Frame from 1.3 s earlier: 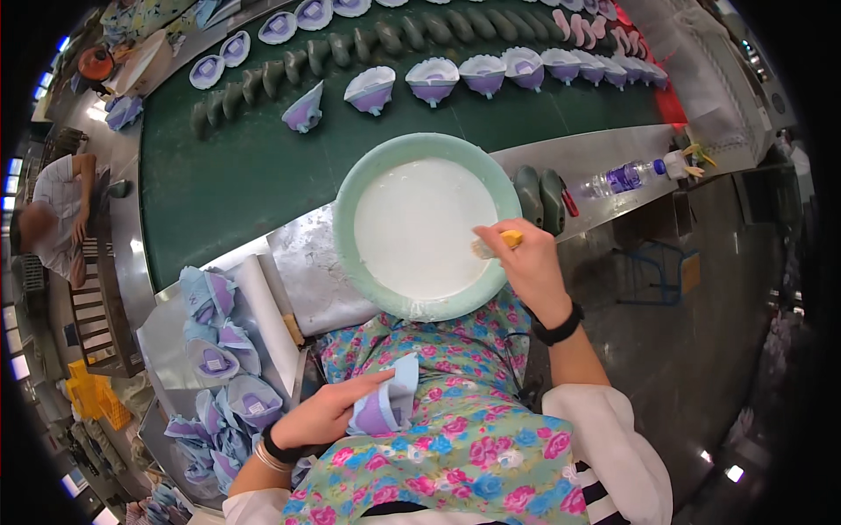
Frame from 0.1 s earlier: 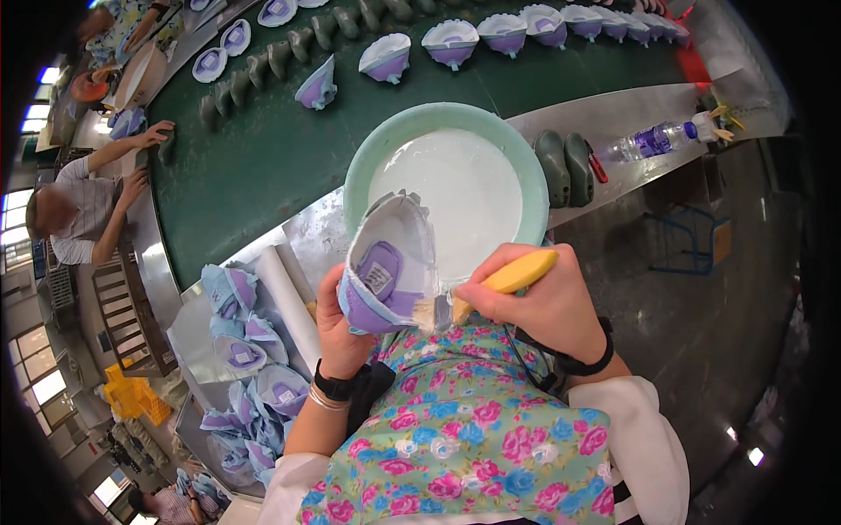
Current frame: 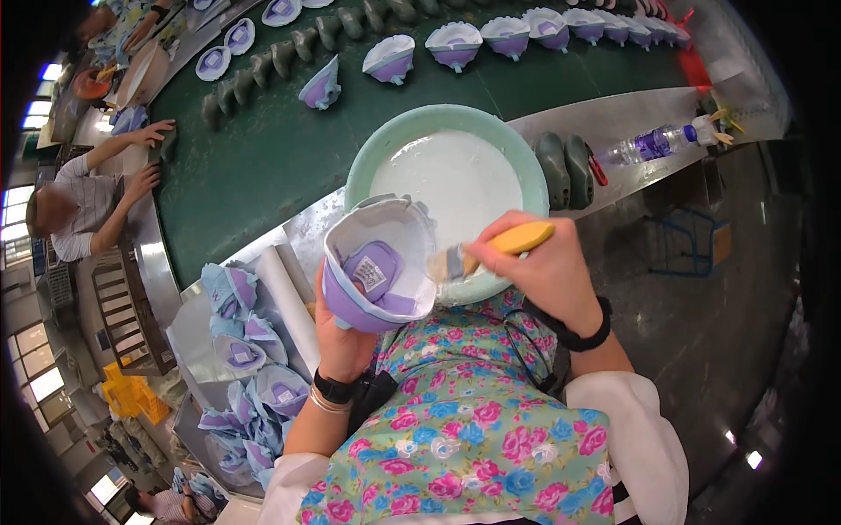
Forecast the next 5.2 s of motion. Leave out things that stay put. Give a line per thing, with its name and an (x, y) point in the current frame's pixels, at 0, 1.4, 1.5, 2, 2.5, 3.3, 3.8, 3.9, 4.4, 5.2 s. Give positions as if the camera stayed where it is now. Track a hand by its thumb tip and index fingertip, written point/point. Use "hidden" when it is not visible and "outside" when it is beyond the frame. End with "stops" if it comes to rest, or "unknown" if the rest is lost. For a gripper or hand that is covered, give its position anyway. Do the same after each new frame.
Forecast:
yellow-handled glue brush: (489, 251) (535, 184) (529, 180) (522, 203) (415, 272) (417, 317) (469, 232) (470, 227) (456, 221) (454, 252)
purple and blue shoe upper: (378, 266) (300, 122) stops
purple and blue shoe upper: (218, 287) (218, 287) (218, 287) (219, 280) (306, 247) (354, 327) (388, 359) (376, 309) (387, 280) (359, 274)
left hand: (355, 290)/(340, 254) (312, 179)/(300, 168) (274, 232)/(256, 218) (226, 296)/(209, 293) (288, 270)/(335, 255) (348, 332)/(340, 283) (362, 363)/(365, 325) (354, 323)/(350, 283) (362, 294)/(352, 248) (332, 278)/(345, 268)
right hand: (477, 253)/(487, 247) (530, 164)/(537, 180) (529, 150)/(535, 174) (495, 178)/(498, 202) (373, 299)/(366, 250) (402, 319)/(403, 292) (465, 237)/(469, 227) (466, 232)/(469, 220) (445, 228)/(450, 219) (441, 270)/(442, 249)

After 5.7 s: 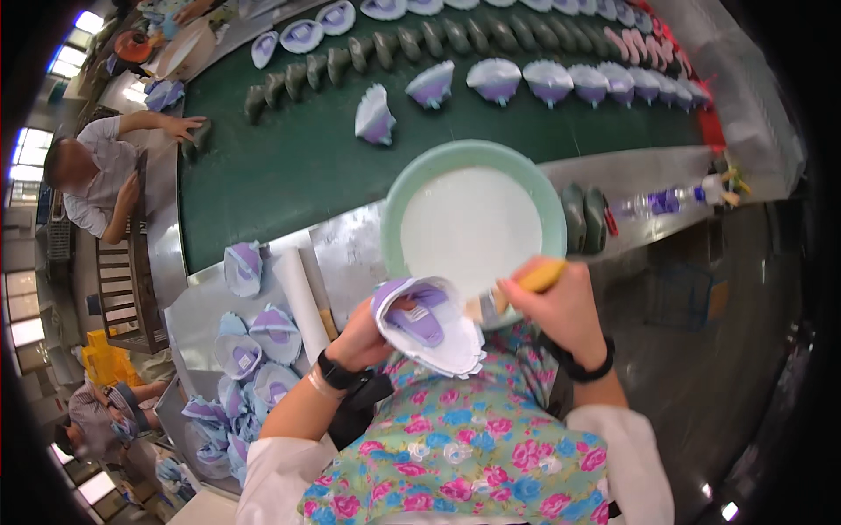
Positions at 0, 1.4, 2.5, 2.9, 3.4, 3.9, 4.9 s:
yellow-handled glue brush: (516, 289) (435, 318) (524, 251) (489, 255) (495, 266) (509, 273) (504, 247)
purple and blue shoe upper: (427, 324) (356, 120) stops
purple and blue shoe upper: (243, 268) (376, 263) (403, 406) (399, 326) (411, 296) (397, 281) (310, 150)
left hand: (402, 294)/(419, 285) (351, 320)/(366, 302) (393, 416)/(409, 399) (374, 337)/(381, 303) (389, 315)/(375, 268) (362, 304)/(365, 272) (313, 167)/(298, 159)
right hand: (511, 283)/(518, 283) (429, 315)/(415, 296) (510, 249)/(516, 247) (487, 262)/(490, 249) (485, 266)/(492, 263) (499, 271)/(507, 268) (505, 235)/(511, 241)

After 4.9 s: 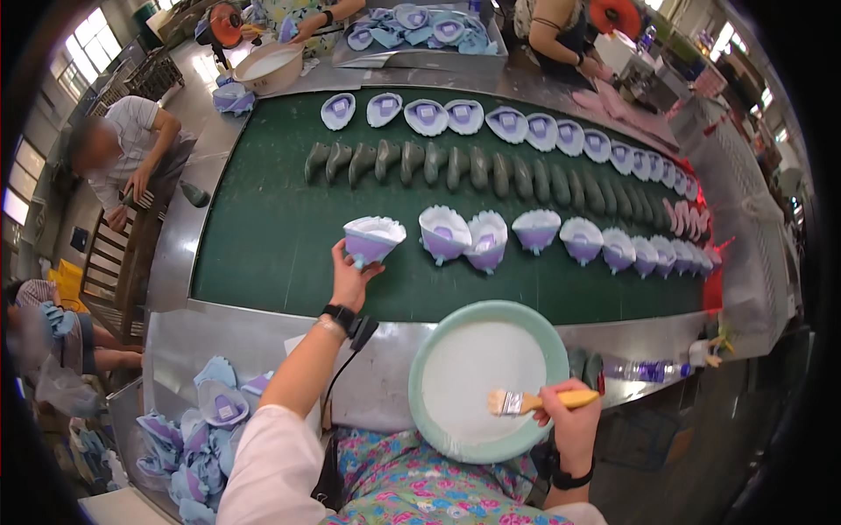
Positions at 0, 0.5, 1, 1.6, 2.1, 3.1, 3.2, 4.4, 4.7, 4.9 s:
yellow-handled glue brush: (541, 400) (560, 397) (564, 419) (546, 452) (553, 415) (518, 430) (514, 436) (516, 444) (516, 404) (508, 394)
purple and blue shoe upper: (373, 240) (422, 235) stops
purple and blue shoe upper: (260, 386) (260, 386) (280, 350) (516, 412) (428, 507) (437, 428) (435, 426) (404, 412) (362, 246) (393, 229)
left hand: (368, 256)/(354, 240) (269, 388)/(257, 366) (271, 340)/(260, 319) (448, 442)/(454, 409) (410, 510)/(424, 479) (404, 440)/(410, 400) (403, 438)/(408, 400) (381, 394)/(394, 388) (353, 272)/(346, 252) (376, 278)/(362, 265)
right hand: (546, 391)/(548, 396) (571, 374)/(560, 390) (546, 395)/(536, 398) (496, 454)/(507, 428) (550, 405)/(555, 404) (508, 430)/(514, 425) (505, 433)/(511, 430) (513, 434)/(515, 440) (516, 397)/(518, 401) (510, 388)/(511, 390)

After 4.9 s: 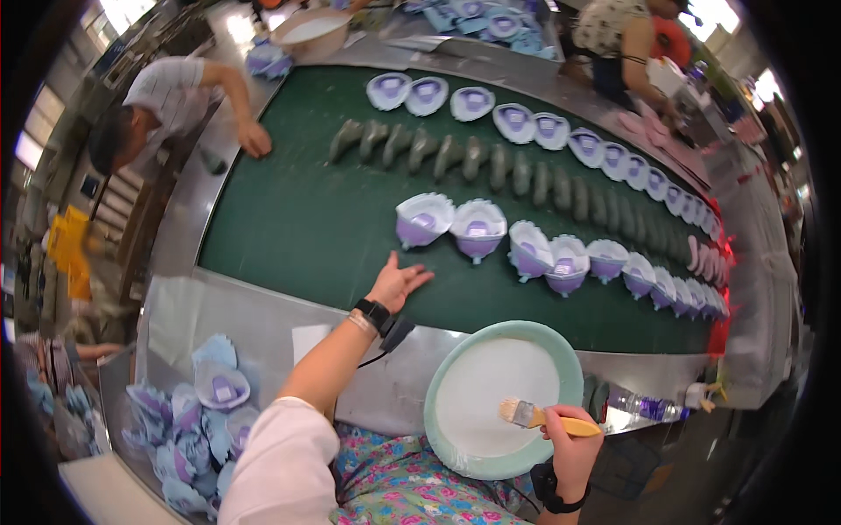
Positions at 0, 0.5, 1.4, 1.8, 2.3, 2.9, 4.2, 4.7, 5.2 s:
yellow-handled glue brush: (549, 419) (561, 436) (470, 500) outside (540, 447) (513, 464) (508, 468) (553, 445) (541, 439)
purple and blue shoe upper: (222, 385) (226, 384) (318, 401) (412, 482) (402, 524) (441, 465) (443, 481) (386, 276) (432, 221)
left hand: (412, 271)/(396, 253) (222, 382)/(202, 357) (272, 382)/(263, 363) (376, 484)/(385, 451) (380, 514)/(396, 493) (410, 457)/(413, 419) (425, 458)/(438, 458) (364, 290)/(364, 271) (340, 283)/(334, 262)
right hand: (553, 413)/(553, 415) (553, 415)/(544, 421) (457, 486)/(459, 475) (432, 518)/(432, 514) (526, 444)/(533, 439) (513, 466)/(520, 453) (498, 473)/(504, 466) (555, 442)/(553, 439) (554, 422)/(543, 432)

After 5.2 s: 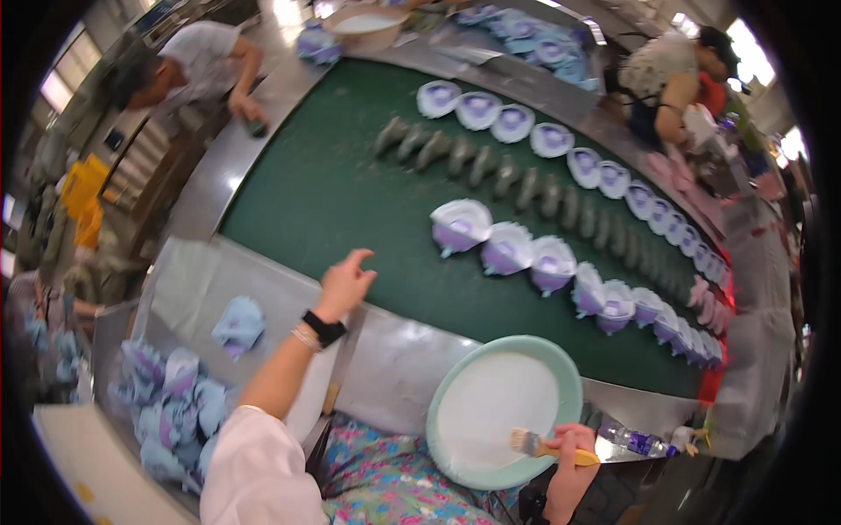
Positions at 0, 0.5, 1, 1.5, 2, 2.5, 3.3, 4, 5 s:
yellow-handled glue brush: (553, 449) (539, 472) (481, 513) (548, 477) (524, 439) (536, 459) (496, 506) (560, 463) hidden
purple and blue shoe upper: (239, 325) (284, 309) (459, 487) outside (420, 456) (465, 453) (436, 461) (408, 275) (469, 218)
left hand: (364, 275)/(360, 253) (276, 321)/(282, 298) (414, 485)/(444, 445) outside/(404, 512) (391, 463)/(396, 425) (427, 454)/(437, 414) (427, 450)/(443, 442) (390, 282)/(388, 263) (155, 456)/(143, 459)
right hand: (568, 434)/(555, 443) (516, 455)/(513, 449) (442, 523)/(464, 502) (547, 468)/(549, 461) (517, 444)/(525, 434) (528, 455)/(533, 454) (496, 506)/(505, 496) (570, 451)/(566, 460) (635, 405)/(603, 409)

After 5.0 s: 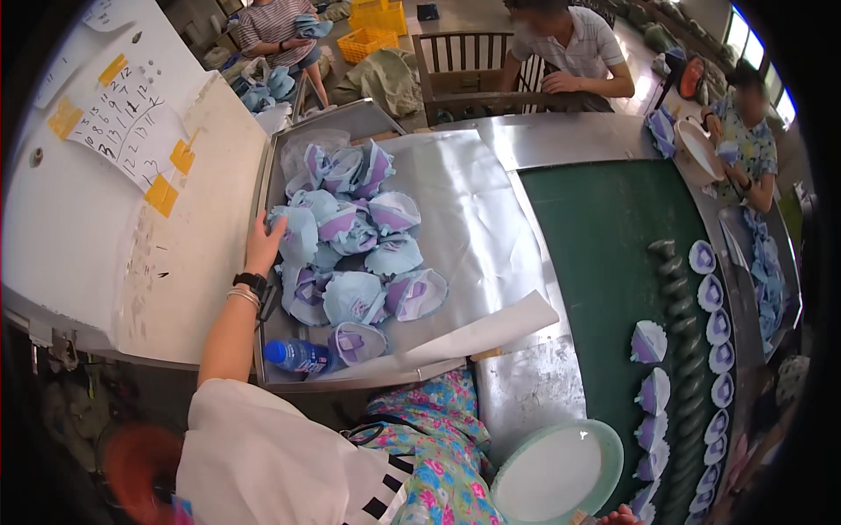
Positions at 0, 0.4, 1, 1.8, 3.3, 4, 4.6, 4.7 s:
yellow-handled glue brush: hidden hidden (590, 521) outside (525, 521) (553, 520) (553, 501) (557, 494)
purple and blue shoe upper: (417, 294) (417, 294) (417, 294) (484, 260) (569, 524) (486, 516) (493, 498) (510, 500)
purple and blue shoe upper: (296, 234) (334, 236) hidden hidden hidden hidden hidden hidden
purple and blue shoe upper: (352, 297) (352, 297) (375, 312) (434, 286) stops
left hand: (291, 226)/(269, 213) (345, 243)/(311, 222) (356, 342)/(370, 293) (466, 259)/(457, 242) (513, 460)/(569, 447) (435, 478)/(469, 481) (438, 464)/(447, 470) (451, 457)/(474, 459)
right hand: (642, 524)/(622, 516) (628, 524)/(608, 511) (632, 520)/(617, 508) outside (519, 511)/(528, 517) (556, 519)/(555, 518) (553, 498)/(556, 500) (557, 494)/(558, 496)

